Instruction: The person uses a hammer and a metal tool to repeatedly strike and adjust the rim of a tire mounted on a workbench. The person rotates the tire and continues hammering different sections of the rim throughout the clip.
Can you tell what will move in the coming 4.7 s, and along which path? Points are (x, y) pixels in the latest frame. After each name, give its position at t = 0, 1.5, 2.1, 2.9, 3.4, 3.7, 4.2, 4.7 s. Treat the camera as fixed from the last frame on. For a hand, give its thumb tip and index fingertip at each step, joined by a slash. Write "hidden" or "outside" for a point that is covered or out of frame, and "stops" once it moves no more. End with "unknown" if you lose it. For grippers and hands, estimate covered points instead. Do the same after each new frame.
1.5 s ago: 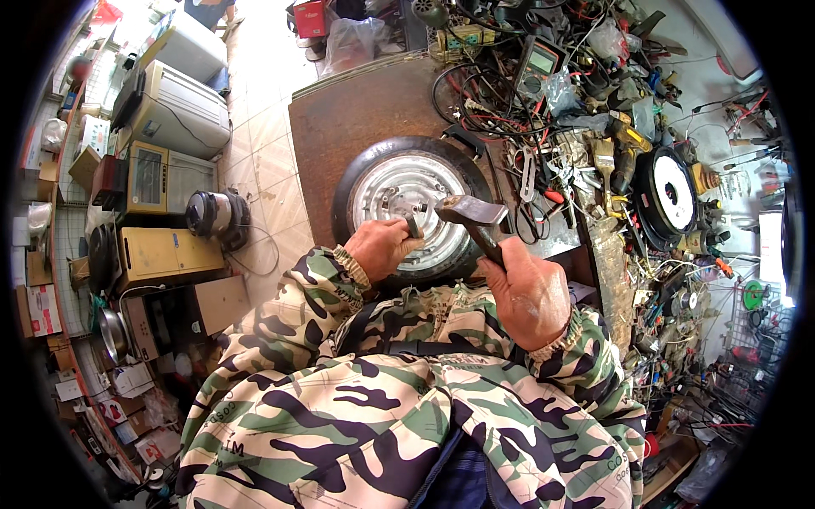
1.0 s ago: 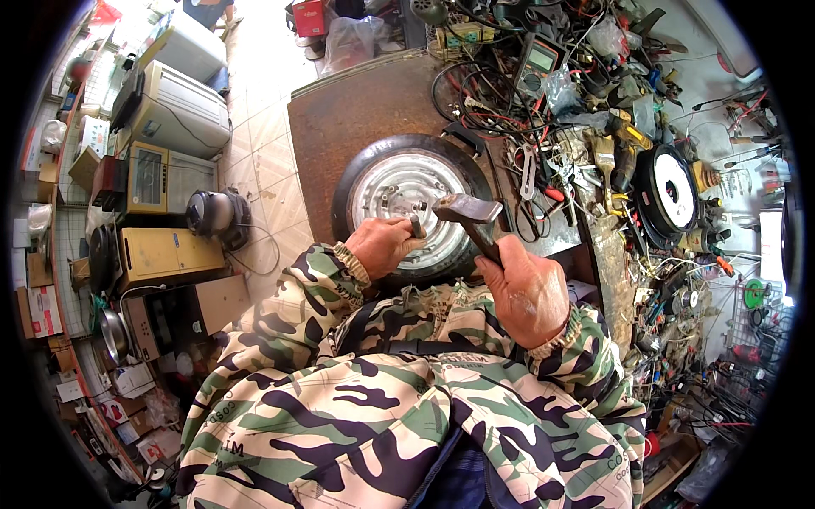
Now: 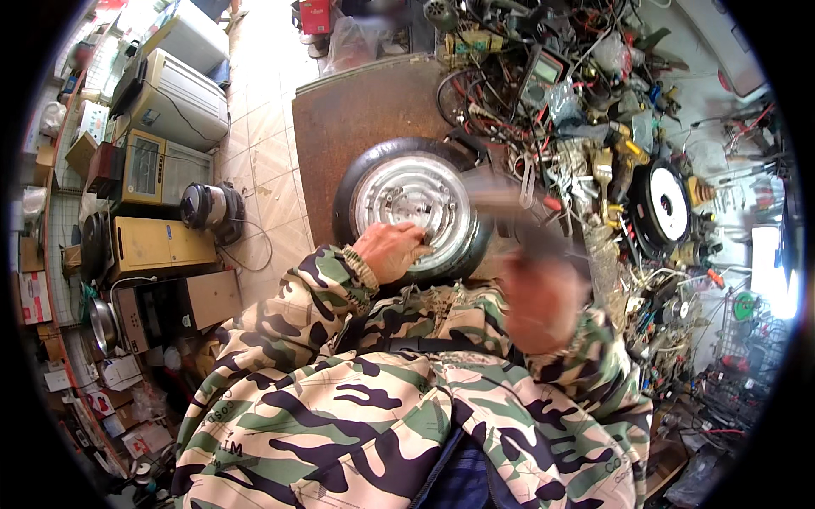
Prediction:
steel hammer with dark wooden handle: (520, 227) (482, 239) (484, 245) (506, 248) (503, 258) (499, 247) (502, 239) (480, 236)
short metal chisel: (424, 237) (418, 242) (417, 237) (405, 230) (417, 240) (404, 239) (412, 239) (420, 241)
right hand: (480, 259)/(493, 250) (482, 263)/(499, 253) (483, 274)/(503, 267) (496, 277)/(520, 273) (477, 279)/(483, 271) (486, 274)/(512, 270) (492, 269)/(519, 265) (471, 265)/(485, 267)

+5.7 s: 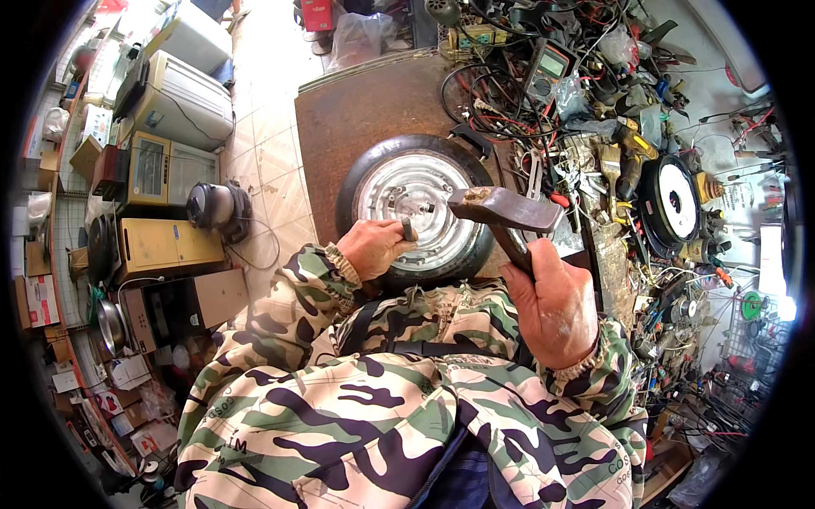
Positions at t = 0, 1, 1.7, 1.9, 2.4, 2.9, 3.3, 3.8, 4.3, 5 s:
steel hammer with dark wooden handle: (512, 239) (517, 247) (484, 249) (479, 247) (515, 206) (508, 227) (489, 235) (470, 238) (455, 251) (492, 250)
right hand: (500, 270)/(521, 265) (497, 273)/(518, 270) (482, 280)/(505, 277) (478, 277)/(501, 273) (490, 240)/(507, 228) (500, 260)/(522, 264) (486, 266)/(507, 266) (469, 271)/(491, 266) (463, 283)/(484, 277) (486, 279)/(505, 280)

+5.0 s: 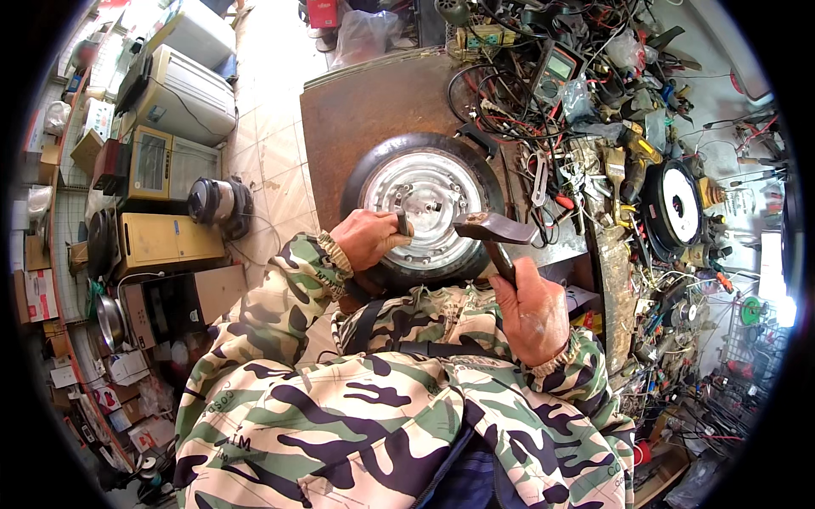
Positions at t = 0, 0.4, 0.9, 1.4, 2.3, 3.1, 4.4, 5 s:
steel hammer with dark wooden handle: (498, 252) (478, 249) (497, 252) (500, 246) (514, 253) (499, 254) (477, 217) (471, 220)
short metal chisel: (402, 224) (417, 238) (410, 240) (397, 229) (394, 236) (384, 266) (390, 270) (396, 268)
left hand: (404, 240)/(405, 233) (404, 250)/(415, 245) (403, 248)/(404, 245) (400, 243)/(402, 235) (397, 247)/(402, 239) (398, 257)/(390, 247) stops
right hand: (491, 281)/(511, 282) (473, 277)/(495, 276) (487, 281)/(507, 280) (490, 277)/(513, 277) (498, 273)/(515, 267) (498, 278)/(510, 271) (484, 238)/(486, 222) (477, 246)/(484, 227)

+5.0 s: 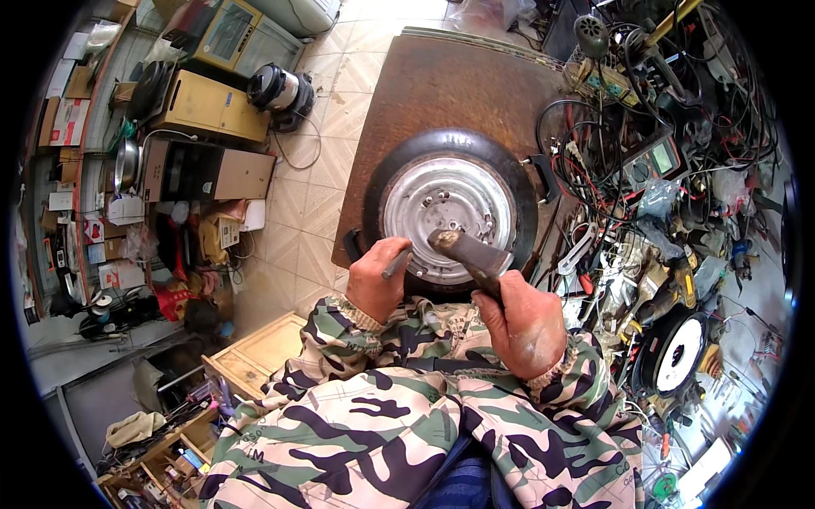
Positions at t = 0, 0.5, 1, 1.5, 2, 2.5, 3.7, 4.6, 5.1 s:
steel hammer with dark wooden handle: (484, 275) (419, 299) (413, 342) (393, 343) (419, 309) (421, 336) (421, 315) (393, 352) (397, 331)
right hand: (474, 302)/(491, 290) (444, 330)/(461, 322) (451, 358)/(461, 348) (435, 352)/(440, 332) (447, 330)/(460, 321) (449, 347)/(465, 345) (445, 330)/(461, 326) (437, 354)/(450, 347) (438, 342)/(448, 332)

